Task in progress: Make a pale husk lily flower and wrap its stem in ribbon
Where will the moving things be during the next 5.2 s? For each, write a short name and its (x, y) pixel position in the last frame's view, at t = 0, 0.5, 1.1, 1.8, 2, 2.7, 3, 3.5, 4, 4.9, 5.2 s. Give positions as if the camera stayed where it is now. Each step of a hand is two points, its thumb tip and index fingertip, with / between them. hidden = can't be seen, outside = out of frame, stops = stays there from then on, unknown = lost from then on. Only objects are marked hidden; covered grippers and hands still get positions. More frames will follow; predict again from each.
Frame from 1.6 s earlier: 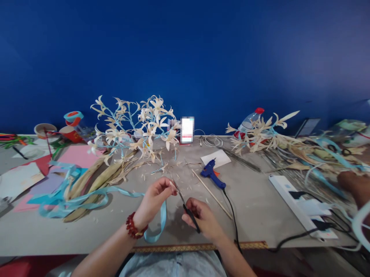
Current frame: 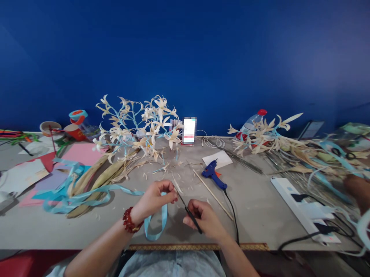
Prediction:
black-handled scissors: (188, 210) (189, 211) (195, 196) (200, 188) (199, 188) (200, 190) (190, 202) (185, 205) (190, 203) stops
small pale husk petal: (174, 192) (175, 193) (180, 201) (181, 193) (182, 195) (182, 196) (177, 186) (176, 185) (175, 184) (181, 194) (178, 192)
left hand: (179, 194)/(175, 198) (179, 194)/(175, 198) (179, 199)/(180, 203) (181, 195)/(180, 193) (182, 193)/(180, 195) (181, 193)/(180, 196) (175, 187)/(175, 190) (175, 185)/(175, 188) (174, 185)/(174, 189) (176, 190)/(177, 194) (175, 194)/(178, 189)
right hand: (181, 221)/(193, 218) (180, 221)/(194, 218) (182, 201)/(189, 198) (185, 194)/(190, 189) (185, 195)/(188, 190) (185, 197)/(189, 192) (181, 207)/(185, 207) (174, 214)/(184, 212) (182, 208)/(191, 211) (185, 199)/(180, 193) (182, 195)/(177, 194)

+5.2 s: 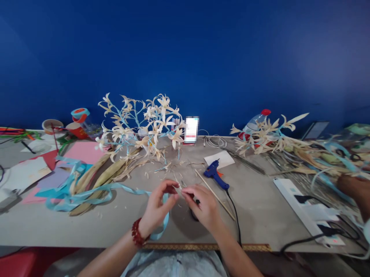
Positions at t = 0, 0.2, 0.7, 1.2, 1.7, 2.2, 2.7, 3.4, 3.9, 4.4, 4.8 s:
small pale husk petal: (181, 192) (180, 192) (180, 192) (180, 188) (181, 188) (182, 186) (183, 188) (189, 188) (181, 188) (181, 187) (177, 188)
left hand: (178, 194)/(181, 189) (178, 194)/(182, 194) (172, 189)/(175, 189) (177, 188)/(180, 191) (178, 188)/(181, 190) (177, 188)/(181, 188) (180, 189)/(184, 189) (171, 186)/(175, 187) (178, 190)/(183, 191) stops
right hand: (185, 194)/(179, 193) (184, 193)/(181, 193) (185, 193)/(184, 196) (183, 190)/(182, 192) (184, 189)/(182, 191) (185, 188)/(184, 191) (186, 189)/(185, 192) (191, 189)/(190, 191) (184, 190)/(182, 192) (187, 190)/(185, 188) (192, 186)/(191, 187)

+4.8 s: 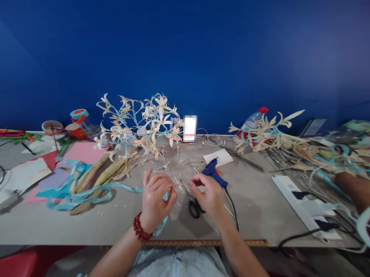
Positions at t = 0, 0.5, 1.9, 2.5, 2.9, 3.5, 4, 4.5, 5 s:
small pale husk petal: (175, 185) (174, 187) (175, 187) (180, 188) (185, 188) (182, 194) (191, 193) (183, 200) (182, 205)
left hand: (174, 187)/(177, 191) (174, 187)/(177, 191) (174, 188)/(178, 192) (176, 188)/(181, 189) (172, 185)/(177, 189) (181, 194)/(181, 198) (173, 196)/(175, 200) (181, 198)/(181, 202) (178, 202)/(177, 205)
right hand: (190, 183)/(188, 185) (187, 184)/(186, 185) (188, 184)/(187, 186) (185, 189)/(183, 193) (189, 191)/(185, 191) (185, 193)/(185, 194) (193, 187)/(196, 194) (186, 199)/(185, 200) (194, 198)/(194, 202)

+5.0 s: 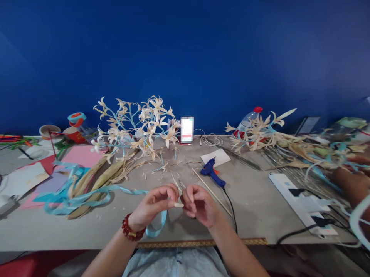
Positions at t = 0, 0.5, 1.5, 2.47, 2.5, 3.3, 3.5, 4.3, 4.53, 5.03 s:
small pale husk petal: (179, 205) (176, 202) (145, 176) (143, 173) (143, 173) (145, 174) (144, 173) hidden hidden hidden
left hand: (175, 202)/(174, 205) (173, 200)/(172, 203) (151, 182)/(154, 185) (152, 183)/(154, 186) (152, 183)/(154, 186) (153, 183)/(156, 186) (153, 183)/(156, 186) (152, 183)/(155, 186) (152, 183)/(156, 186) (149, 180)/(152, 183)
right hand: (191, 198)/(191, 201) (186, 196)/(189, 199) (176, 165)/(175, 168) (170, 158)/(170, 158) (169, 159)/(169, 159) (176, 163)/(175, 162) (174, 163)/(176, 163) (170, 158)/(168, 159) (168, 166)/(165, 164) (163, 166)/(161, 166)

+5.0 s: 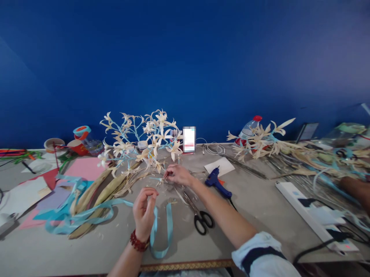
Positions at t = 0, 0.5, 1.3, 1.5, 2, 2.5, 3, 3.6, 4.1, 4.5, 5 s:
black-handled scissors: (197, 213) (197, 213) (197, 213) (197, 213) (197, 213) (197, 213) (197, 213) (200, 212) (198, 225) (192, 228) (211, 211)
thin pale husk scrap: hidden hidden (163, 167) (163, 167) (165, 183) (173, 203) (172, 211) (173, 204) (176, 197) (177, 199) hidden
left hand: (154, 194)/(158, 197) (156, 195)/(159, 198) (156, 196)/(159, 199) (157, 195)/(160, 198) (158, 190)/(158, 185) (169, 203)/(171, 206) (169, 214)/(168, 219) (174, 206)/(173, 214) (177, 205)/(176, 214) (178, 206)/(177, 215) unknown
right hand: (167, 178)/(165, 178) (167, 175)/(165, 175) (160, 169)/(159, 168) (165, 167)/(161, 168) (169, 185)/(166, 184) (175, 205)/(177, 207) (195, 198)/(197, 203) (207, 220)/(210, 221) (196, 234)/(199, 234) (190, 240)/(196, 236) (207, 217)/(213, 218)

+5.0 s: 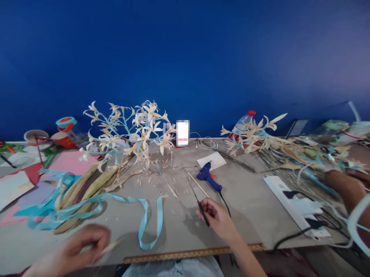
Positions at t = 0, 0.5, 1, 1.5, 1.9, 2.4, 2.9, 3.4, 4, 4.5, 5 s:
black-handled scissors: (199, 205) (179, 194) (186, 200) (186, 221) (186, 221) (187, 222) (187, 221) (188, 220) (185, 221) (186, 217) (181, 222)
long pale husk strip: (172, 190) (168, 188) (174, 189) (175, 183) (177, 184) (177, 183) (177, 184) (178, 187) stops
right hand: (196, 210)/(202, 210) (179, 199)/(179, 194) (179, 206)/(187, 200) (187, 230)/(189, 228) (184, 227)/(189, 228) (183, 228)/(192, 230) (184, 227)/(192, 229) (185, 225)/(194, 229) (181, 227)/(191, 229) (185, 224)/(191, 227) (179, 230)/(187, 230)

